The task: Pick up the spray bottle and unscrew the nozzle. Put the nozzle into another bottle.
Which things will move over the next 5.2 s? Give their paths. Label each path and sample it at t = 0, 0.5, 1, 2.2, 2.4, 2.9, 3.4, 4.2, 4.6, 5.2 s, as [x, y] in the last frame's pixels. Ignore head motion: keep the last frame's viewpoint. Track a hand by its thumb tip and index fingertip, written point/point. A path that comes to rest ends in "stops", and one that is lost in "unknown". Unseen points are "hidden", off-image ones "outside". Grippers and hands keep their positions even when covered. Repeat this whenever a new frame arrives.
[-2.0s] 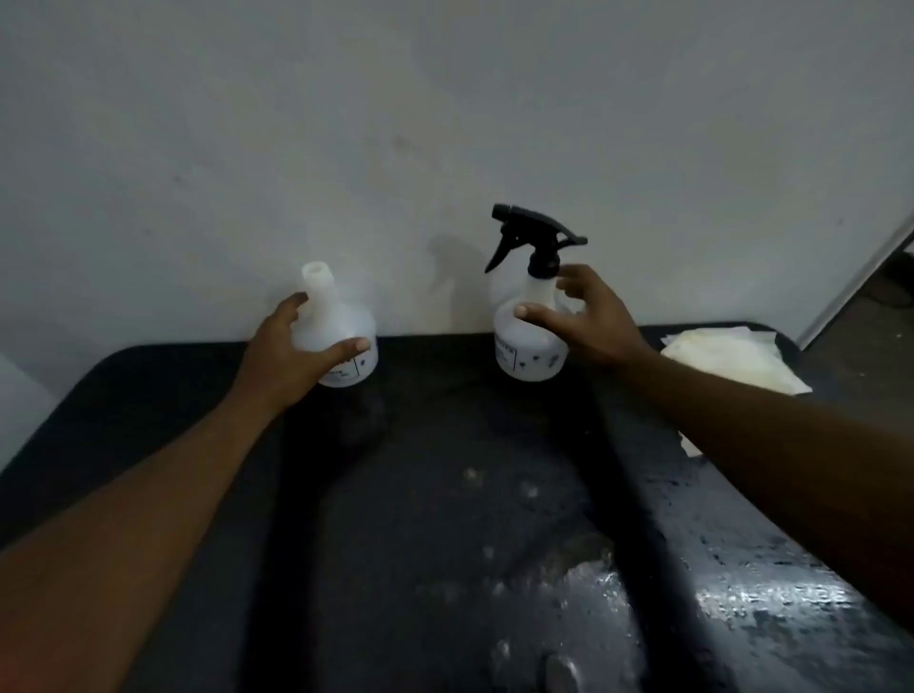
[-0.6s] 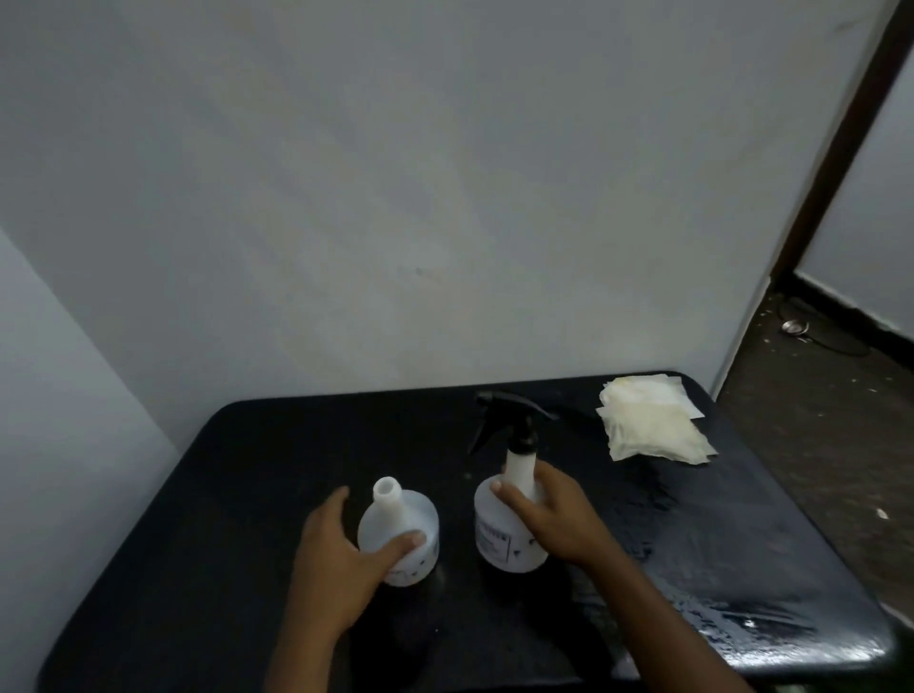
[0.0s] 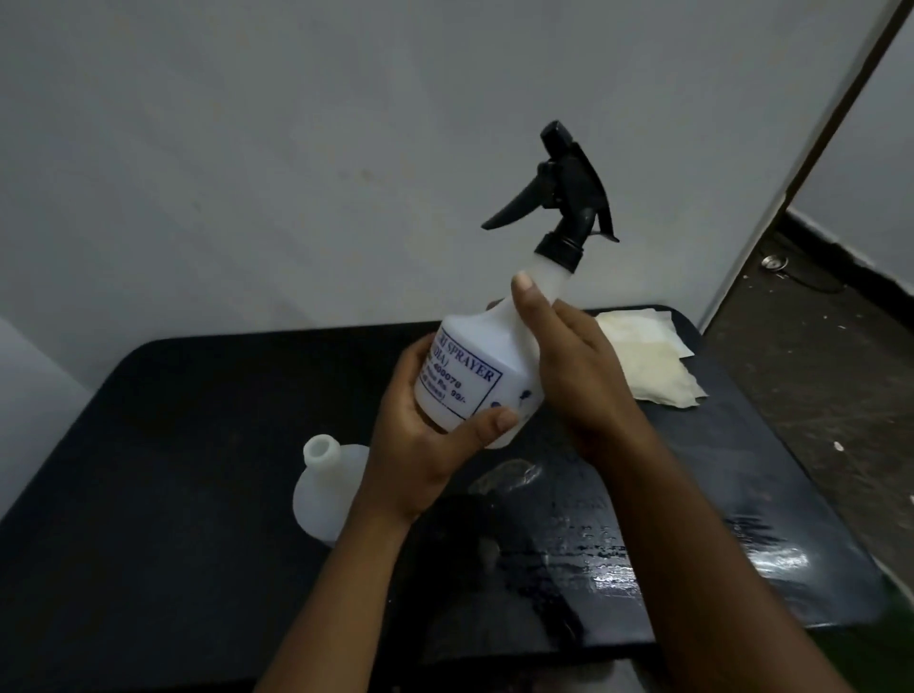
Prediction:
white plastic spray bottle: [483, 369] [507, 392] [500, 388] [507, 392] [501, 391] [515, 397] [502, 407] hidden hidden hidden
black trigger spray nozzle: [570, 189] [551, 199] [556, 187] [617, 221] [606, 217] [628, 225] [658, 196] hidden hidden hidden
left hand: [511, 415]/[461, 331] [519, 419]/[488, 358] [503, 397]/[494, 344] [512, 404]/[495, 355] [505, 408]/[494, 358] [526, 430]/[494, 359] [538, 458]/[476, 353] unknown
right hand: [520, 275]/[491, 330] [561, 259]/[537, 273] [578, 238]/[538, 260] [564, 260]/[554, 270] [579, 264]/[536, 272] [572, 261]/[532, 272] [593, 241]/[566, 236] unknown

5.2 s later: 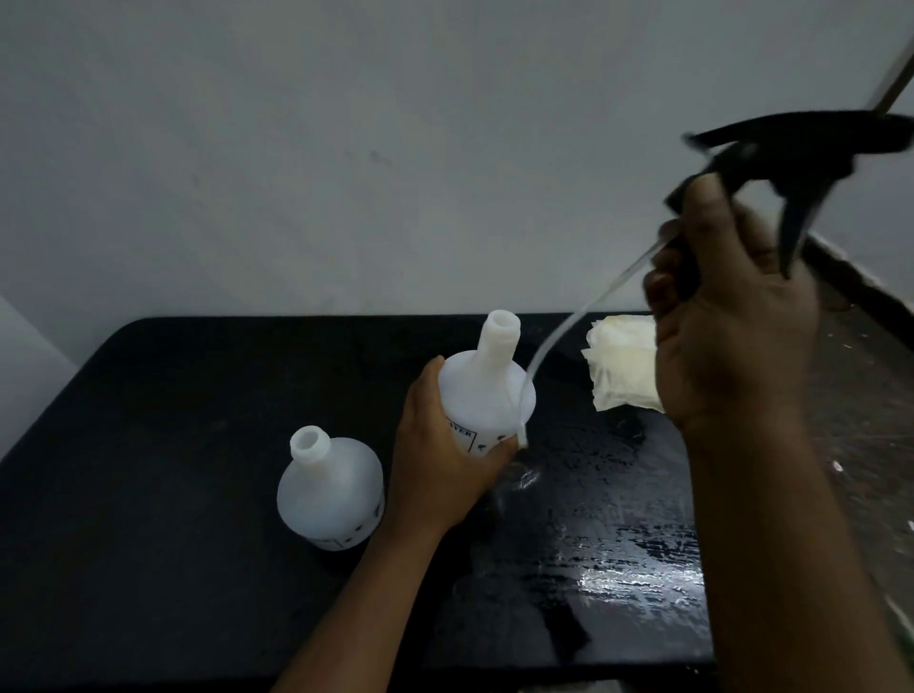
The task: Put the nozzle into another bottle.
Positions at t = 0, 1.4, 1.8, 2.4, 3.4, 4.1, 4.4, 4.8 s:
white plastic spray bottle: [330, 492] [330, 492] [319, 506] [384, 449] [456, 428] [448, 422] [448, 422] [470, 426]
black trigger spray nozzle: hidden [874, 201] [848, 208] [800, 214] [776, 206] [691, 210] [705, 204] [501, 294]

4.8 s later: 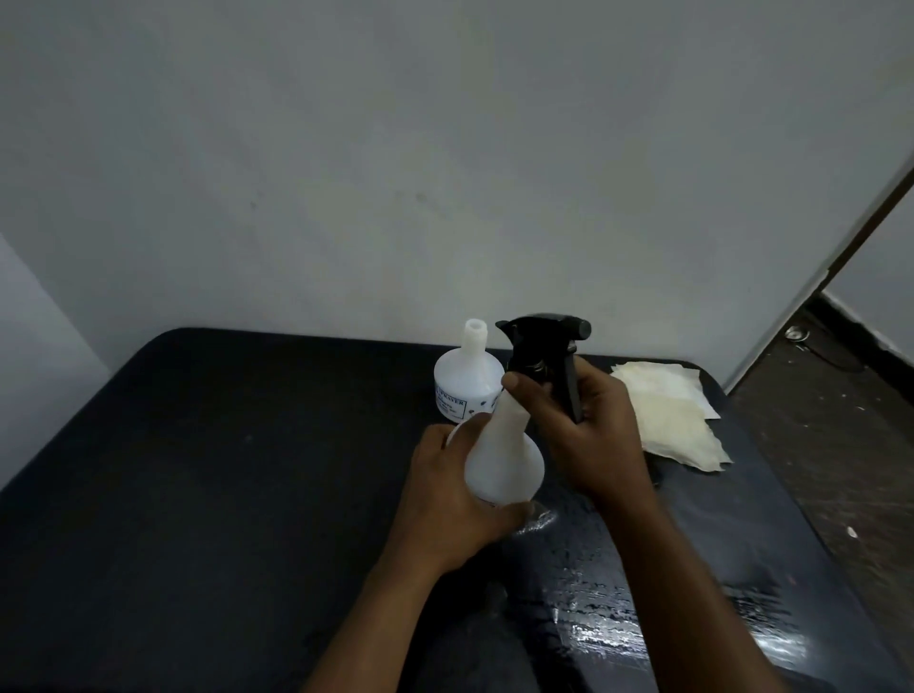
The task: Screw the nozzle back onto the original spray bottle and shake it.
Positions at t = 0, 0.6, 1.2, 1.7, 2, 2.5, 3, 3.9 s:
white plastic spray bottle: [503, 463] [503, 458] [479, 447] [501, 460] [507, 466] [514, 470] [513, 474] [519, 489]
black trigger spray nozzle: [544, 340] [538, 352] [513, 354] [526, 363] [521, 363] [521, 318] [516, 317] [531, 322]
left hand: [540, 511]/[502, 412] [541, 502]/[496, 411] [507, 490]/[473, 399] [527, 508]/[499, 408] [536, 515]/[513, 418] [535, 521]/[510, 417] [531, 518]/[509, 423] [530, 535]/[521, 437]
right hand: [507, 380]/[522, 389] [493, 393]/[499, 378] [503, 404]/[489, 373] [528, 395]/[514, 375] [520, 398]/[514, 372] [518, 373]/[511, 347] [527, 373]/[514, 347] [527, 380]/[502, 374]

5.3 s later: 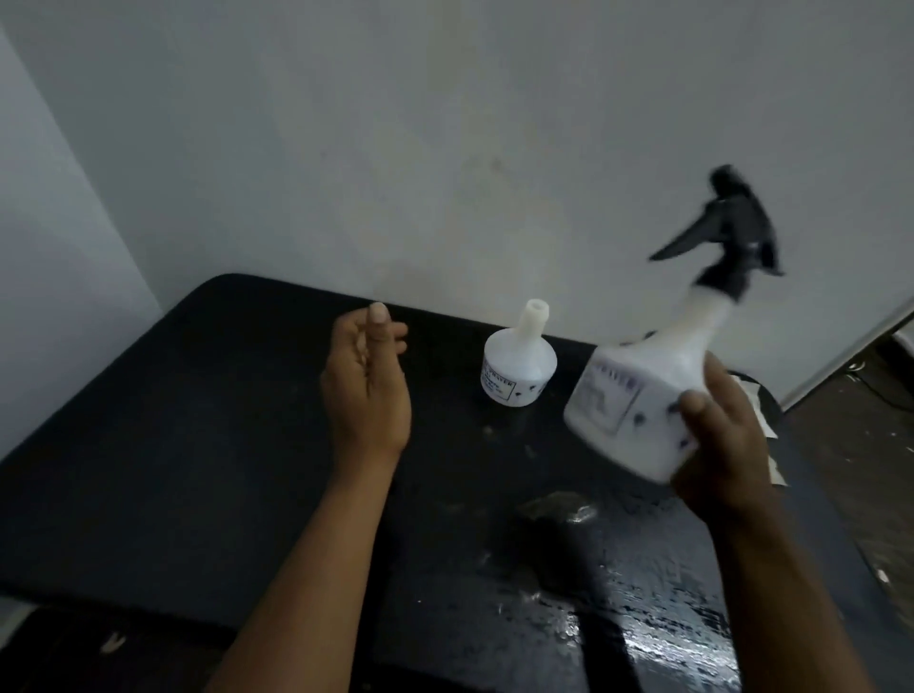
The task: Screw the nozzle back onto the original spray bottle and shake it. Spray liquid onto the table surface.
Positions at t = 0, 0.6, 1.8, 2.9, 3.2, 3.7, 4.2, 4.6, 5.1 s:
white plastic spray bottle: [638, 400] [591, 490] [673, 527] [538, 513] [511, 446] [517, 502] [481, 427] [399, 386] [443, 372]
black trigger spray nozzle: [735, 226] [566, 317] [577, 366] [399, 409] [373, 358] [412, 356] [422, 290] [389, 257] [480, 215]
left hand: [374, 308]/[396, 312] [370, 304]/[400, 318] [342, 267]/[380, 288] [34, 290]/[159, 280] outside/[128, 282] [13, 297]/[146, 284] [81, 294]/[184, 294] [445, 454]/[383, 340] [482, 407]/[412, 320]
right hand: [667, 418]/[637, 364] [611, 498]/[575, 443] [544, 412]/[534, 395] [379, 438]/[391, 447] [355, 396]/[383, 413] [398, 331]/[406, 380] [417, 282]/[427, 301] [399, 253]/[395, 275] [494, 213]/[481, 230]

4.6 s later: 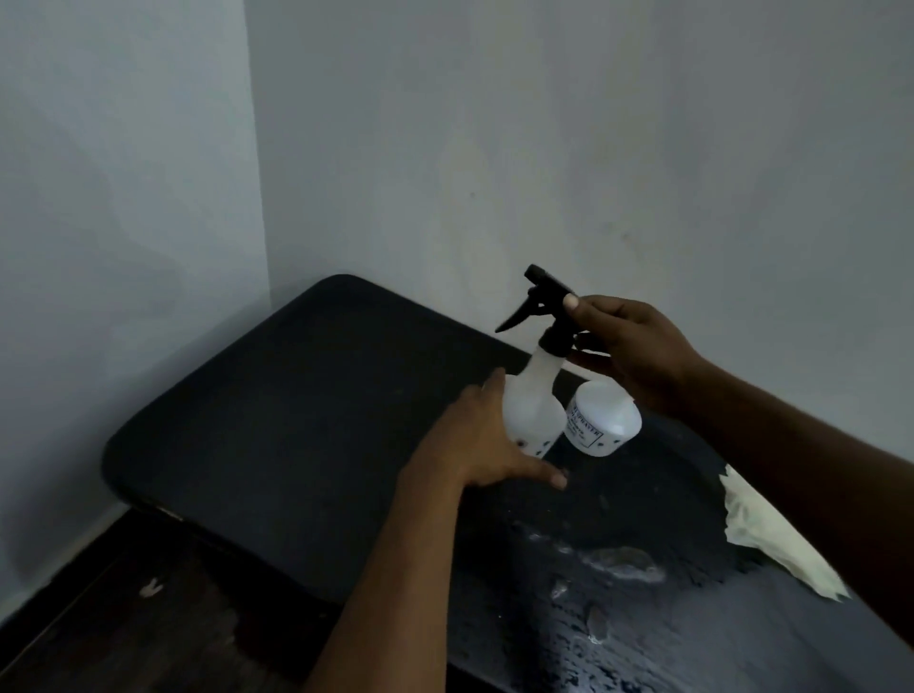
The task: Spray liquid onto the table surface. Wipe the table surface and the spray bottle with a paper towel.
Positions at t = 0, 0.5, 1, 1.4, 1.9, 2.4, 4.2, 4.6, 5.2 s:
white plastic spray bottle: [530, 413] [574, 409] [629, 412] [622, 411] [613, 399] [537, 331] [460, 307] [466, 308] [494, 326]
black trigger spray nozzle: [551, 302] [638, 283] [695, 265] [690, 260] [679, 242] [538, 155] [443, 107] [461, 100] [515, 132]
cream paper towel: [775, 536] [775, 536] [775, 536] [798, 541] [790, 573] [701, 557] [436, 508] [598, 513] [419, 506]
left hand: [567, 484]/[510, 368] [618, 449]/[541, 357] [678, 464]/[617, 381] [660, 461]/[615, 375] [651, 446]/[611, 365] [577, 351]/[527, 286] [492, 329]/[456, 265] [496, 336]/[466, 268] [522, 353]/[494, 289]
right hand: [567, 301]/[548, 317] [653, 285]/[633, 295] [738, 388]/[743, 411] [736, 533]/[737, 544] [634, 550]/[632, 558] [680, 536]/[712, 518] [413, 595]/[405, 510] [571, 563]/[586, 487] [381, 588]/[383, 506]

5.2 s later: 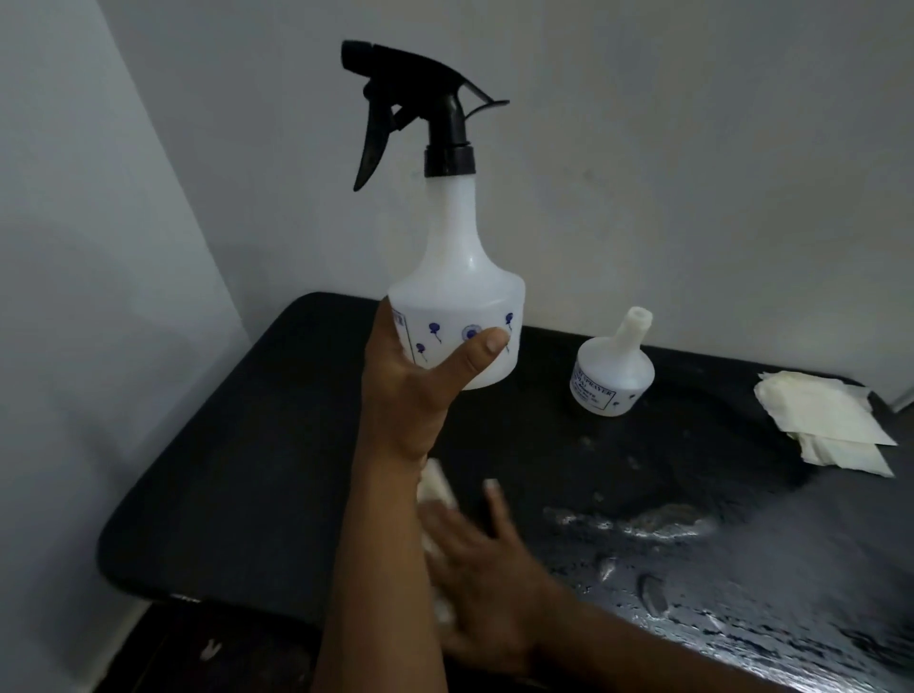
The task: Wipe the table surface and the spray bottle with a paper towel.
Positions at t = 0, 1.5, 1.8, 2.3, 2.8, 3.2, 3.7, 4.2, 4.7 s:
white plastic spray bottle: [457, 316] [697, 408] [723, 465] [665, 408] [642, 383] [690, 424] [705, 453] [662, 428] [604, 397]
black trigger spray nozzle: [416, 84] [734, 205] [803, 265] [772, 273] [779, 289] [845, 313] [855, 345] [795, 336] [722, 315]
cream paper towel: [436, 522] [763, 411] [801, 448] [757, 403] [689, 390] [739, 424] [805, 419] [723, 393] [725, 413]
left hand: [494, 340]/[449, 274] [743, 419]/[676, 368] [749, 484]/[688, 425] [716, 469]/[658, 376] [691, 409]/[620, 356] [743, 497]/[695, 387] [753, 534]/[685, 395] [715, 493]/[641, 378] [644, 467]/[582, 350]
right hand: [417, 616]/[401, 528] [803, 384]/[732, 348] [895, 364]/[692, 392] [803, 398]/[751, 375] [667, 413]/[723, 352] [768, 364]/[691, 374] [886, 338]/[767, 386] [713, 372]/[682, 366] [767, 382]/[756, 365]

